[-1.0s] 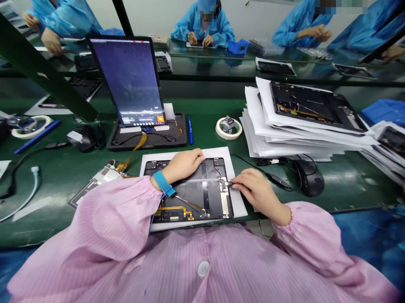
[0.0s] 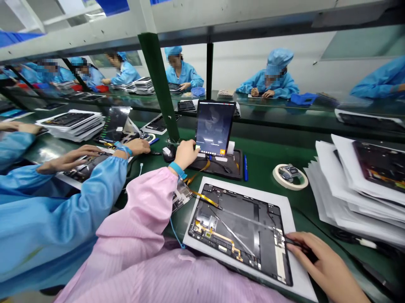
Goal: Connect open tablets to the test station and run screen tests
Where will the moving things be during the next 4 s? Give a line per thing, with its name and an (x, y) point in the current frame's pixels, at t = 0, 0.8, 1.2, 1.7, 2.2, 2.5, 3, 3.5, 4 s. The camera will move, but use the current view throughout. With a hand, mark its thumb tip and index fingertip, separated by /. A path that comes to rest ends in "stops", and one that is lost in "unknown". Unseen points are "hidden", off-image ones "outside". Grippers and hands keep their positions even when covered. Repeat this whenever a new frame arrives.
black cable with inline adapter: (292, 208) (292, 208) (292, 208) (292, 208) (292, 218) (292, 226) (293, 241) (291, 240) (288, 242)
left hand: (199, 149)/(197, 145) (217, 152)/(215, 140) (217, 146)/(217, 133) (272, 209)/(262, 206) (264, 202)/(255, 205) stops
right hand: (289, 246)/(286, 239) (289, 245)/(286, 239) (289, 245)/(286, 238) (300, 253)/(290, 249) (299, 215)/(287, 195) (323, 247)/(306, 226) (292, 237)/(294, 242) (289, 236)/(290, 239) (284, 244)/(292, 255)

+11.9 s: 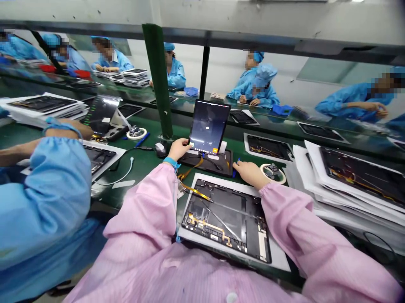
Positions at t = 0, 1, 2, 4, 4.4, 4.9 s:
open black tablet on white foam sheet: (269, 147) (269, 147) (269, 147) hidden (313, 117) (226, 211)
blue pen: (236, 167) (292, 220) (235, 166) stops
orange flex ribbon cable: (199, 194) (203, 205) (205, 199) (204, 164) (202, 161) (208, 176)
left hand: (191, 146)/(191, 143) (214, 206)/(209, 201) (211, 198)/(208, 200) (212, 161)/(213, 163) (211, 159)/(210, 160) (215, 174)/(214, 175)
right hand: (241, 169)/(235, 168) (266, 208)/(271, 215) (258, 147)/(270, 141) unknown

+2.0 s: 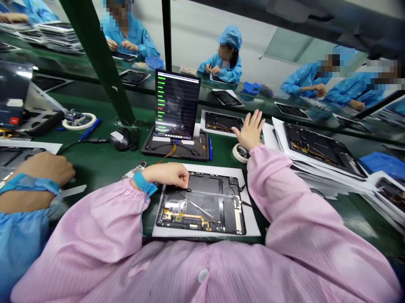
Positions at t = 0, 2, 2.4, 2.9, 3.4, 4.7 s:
open black tablet on white foam sheet: (224, 123) hidden (285, 88) (204, 195) (207, 200) (207, 200)
orange flex ribbon cable: (182, 187) (177, 151) (174, 147) (182, 162) (188, 183) (180, 180)
left hand: (186, 187)/(184, 189) (184, 146)/(186, 148) (182, 144)/(182, 145) (189, 160)/(188, 162) (183, 181)/(185, 184) (183, 138)/(179, 127)

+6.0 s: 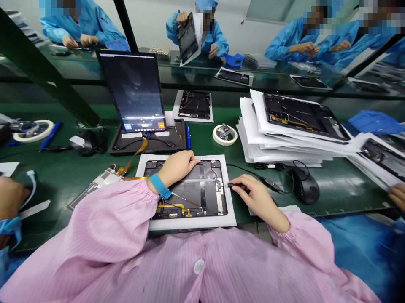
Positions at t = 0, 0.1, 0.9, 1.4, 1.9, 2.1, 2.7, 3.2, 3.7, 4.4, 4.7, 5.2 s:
left hand: (198, 160)/(192, 163) (198, 160)/(192, 163) (201, 158)/(194, 162) (201, 159)/(194, 163) (201, 160)/(194, 164) (200, 160)/(193, 164) (200, 161)/(193, 165) (201, 160)/(194, 162) (124, 123)/(121, 122) (141, 128)/(136, 114) (141, 128)/(135, 111) (150, 120)/(145, 102)

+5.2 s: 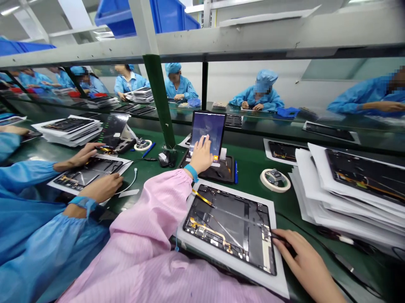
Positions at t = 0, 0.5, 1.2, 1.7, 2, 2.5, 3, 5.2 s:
black plug cable: (275, 235) (277, 237) (291, 218) hidden hidden hidden hidden hidden
black cable with inline adapter: (277, 213) (277, 213) (277, 213) (276, 238) (274, 239) (273, 236) (270, 232) hidden
left hand: (210, 154)/(210, 142) (248, 200)/(241, 198) (245, 200)/(239, 199) (244, 200)/(238, 199) (244, 200)/(238, 199) (245, 200)/(238, 199) (245, 199)/(239, 199) (248, 194)/(235, 194)
right hand: (275, 240)/(272, 233) (279, 242)/(271, 238) (295, 229)/(288, 213) (285, 240)/(277, 234) (281, 242)/(277, 242) (275, 232)/(274, 234) (266, 232)/(279, 218) unknown

